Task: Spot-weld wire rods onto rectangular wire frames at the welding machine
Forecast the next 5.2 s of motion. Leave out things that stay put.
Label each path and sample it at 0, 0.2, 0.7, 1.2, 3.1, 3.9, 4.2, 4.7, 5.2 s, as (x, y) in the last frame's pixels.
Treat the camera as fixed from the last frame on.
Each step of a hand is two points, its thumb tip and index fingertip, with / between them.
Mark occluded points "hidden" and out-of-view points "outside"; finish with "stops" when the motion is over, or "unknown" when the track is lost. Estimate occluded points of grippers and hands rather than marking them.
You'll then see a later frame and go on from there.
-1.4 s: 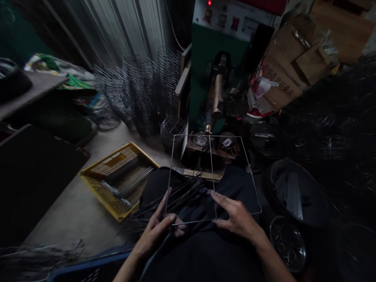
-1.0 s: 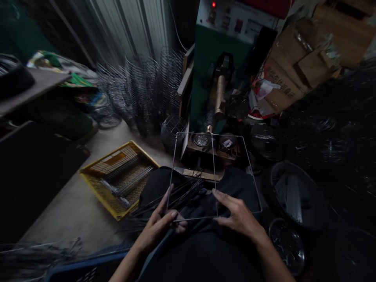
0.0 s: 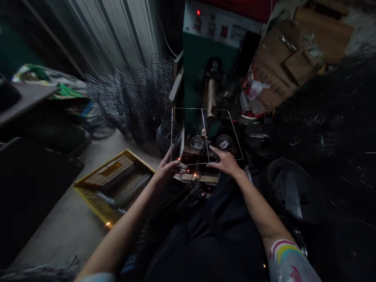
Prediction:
rectangular wire frame: (206, 136) (202, 122) (199, 116) (200, 118) hidden (205, 155) (211, 151) (211, 147) (203, 146)
straight wire rod: (206, 136) (202, 122) (199, 115) (200, 118) hidden hidden hidden hidden hidden
small metal pin: hidden hidden hidden hidden hidden hidden (262, 203) (228, 156) (208, 146)
left hand: (180, 162)/(172, 148) (178, 144)/(171, 133) (178, 137)/(171, 126) (179, 138)/(171, 128) unknown
right hand: (208, 165)/(209, 146) (211, 145)/(212, 131) (211, 137)/(213, 127) (218, 133)/(223, 122) (287, 228)/(287, 230) (288, 220)/(287, 219) (265, 202)/(263, 203) (228, 158)/(227, 162) (208, 146)/(209, 150)

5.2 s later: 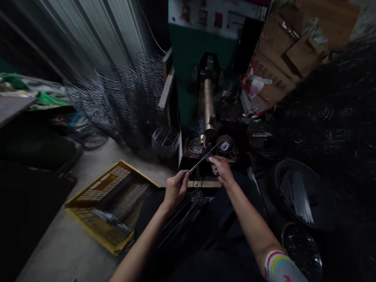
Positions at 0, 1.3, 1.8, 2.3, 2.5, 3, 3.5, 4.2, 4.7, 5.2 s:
rectangular wire frame: (203, 158) (200, 153) (205, 149) (205, 149) (207, 149) (118, 179) hidden hidden hidden hidden
small metal pin: (209, 158) (206, 151) (208, 150) (208, 148) hidden hidden hidden hidden hidden hidden
left hand: (189, 174)/(191, 174) (186, 168)/(189, 168) (188, 165)/(190, 166) (191, 158)/(193, 160) (191, 158)/(194, 159) (84, 223)/(93, 215) unknown
right hand: (209, 158)/(210, 161) (205, 151)/(207, 155) (208, 151)/(209, 154) (211, 147)/(212, 150) (211, 147)/(213, 151) (199, 200)/(203, 202) (207, 197)/(211, 198) (230, 189)/(230, 188) (286, 191)/(286, 192) (290, 190)/(290, 193)

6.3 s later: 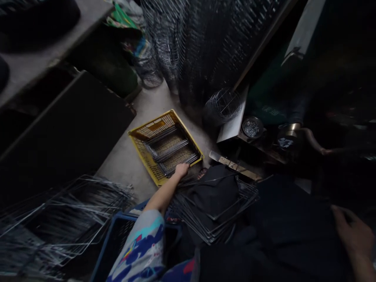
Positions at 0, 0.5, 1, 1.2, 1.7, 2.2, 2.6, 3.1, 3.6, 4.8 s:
yellow plastic crate: (166, 147) (158, 139) stops
stack of wire frames: (211, 210) (211, 210) (211, 206) (209, 206) (217, 206) (214, 208) (212, 206) (209, 211) (214, 206) (225, 199)
left hand: (189, 171)/(188, 167) (182, 160)/(178, 159) (199, 179)/(195, 181) (208, 194)/(198, 195) (208, 202)/(197, 208) (204, 178)/(197, 183) (193, 184)/(185, 191) (193, 180)/(187, 186) (192, 207)/(188, 209) (236, 230)/(242, 214)
right hand: (331, 206)/(329, 206) (327, 201)/(326, 204) (247, 181)/(248, 182) (244, 182)/(243, 181) (257, 186)/(250, 178) (260, 193)/(251, 187) (243, 207)/(247, 198) (233, 218)/(237, 218) (245, 176)/(244, 176) (252, 178)/(244, 184)

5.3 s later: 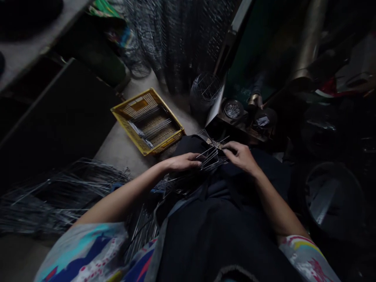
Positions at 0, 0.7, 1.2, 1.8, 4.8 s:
rectangular wire frame: hidden hidden (194, 158) (182, 130) (240, 180)
stack of wire frames: (200, 163) (194, 170) (190, 175) (190, 177) (190, 169)
left hand: (203, 165)/(208, 162) (186, 184)/(192, 175) (183, 184)/(181, 184) (201, 177)/(203, 175) (212, 188)/(214, 172)
right hand: (224, 153)/(219, 148) (210, 165)/(213, 162) (207, 148)/(216, 145) (201, 134)/(211, 136) unknown

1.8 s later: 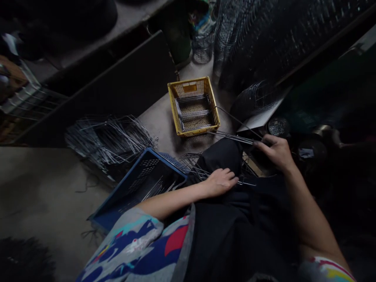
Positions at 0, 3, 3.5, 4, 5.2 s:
rectangular wire frame: (235, 132) (275, 207) (260, 196) (268, 194) (281, 193)
straight wire rod: hidden hidden hidden outside (336, 230)
stack of wire frames: (210, 174) (210, 164) stops
left hand: (232, 183)/(233, 181) (250, 203)/(257, 188) (237, 198)/(228, 173) (236, 197)/(229, 169) (237, 197)/(228, 167)

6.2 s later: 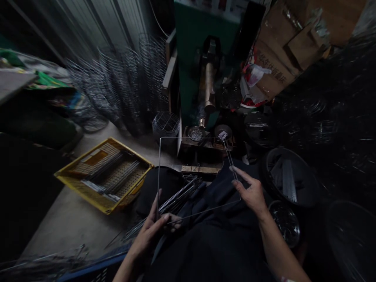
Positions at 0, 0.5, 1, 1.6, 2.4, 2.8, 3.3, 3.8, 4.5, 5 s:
rectangular wire frame: (197, 175) (197, 175) (201, 177) (209, 178) (210, 175) (210, 171) (210, 167) (208, 162) (199, 108) (197, 107)
straight wire rod: (231, 166) (230, 164) (223, 169) (212, 173) (210, 174) (212, 169) (212, 166) (211, 161) (199, 107) (197, 105)
left hand: (170, 213)/(160, 195) (171, 213)/(161, 196) (173, 213)/(163, 194) (177, 214)/(171, 193) (177, 217)/(173, 194) (178, 212)/(175, 189) (179, 207)/(174, 186) (182, 205)/(174, 183) (178, 132)/(169, 120) (177, 129)/(168, 118)
right hand: (233, 181)/(232, 167) (232, 179)/(231, 166) (222, 189)/(221, 172) (218, 211)/(213, 190) (217, 217)/(211, 196) (218, 212)/(212, 191) (218, 208)/(211, 187) (216, 203)/(211, 184) (209, 132)/(208, 120) (208, 127)/(208, 119)

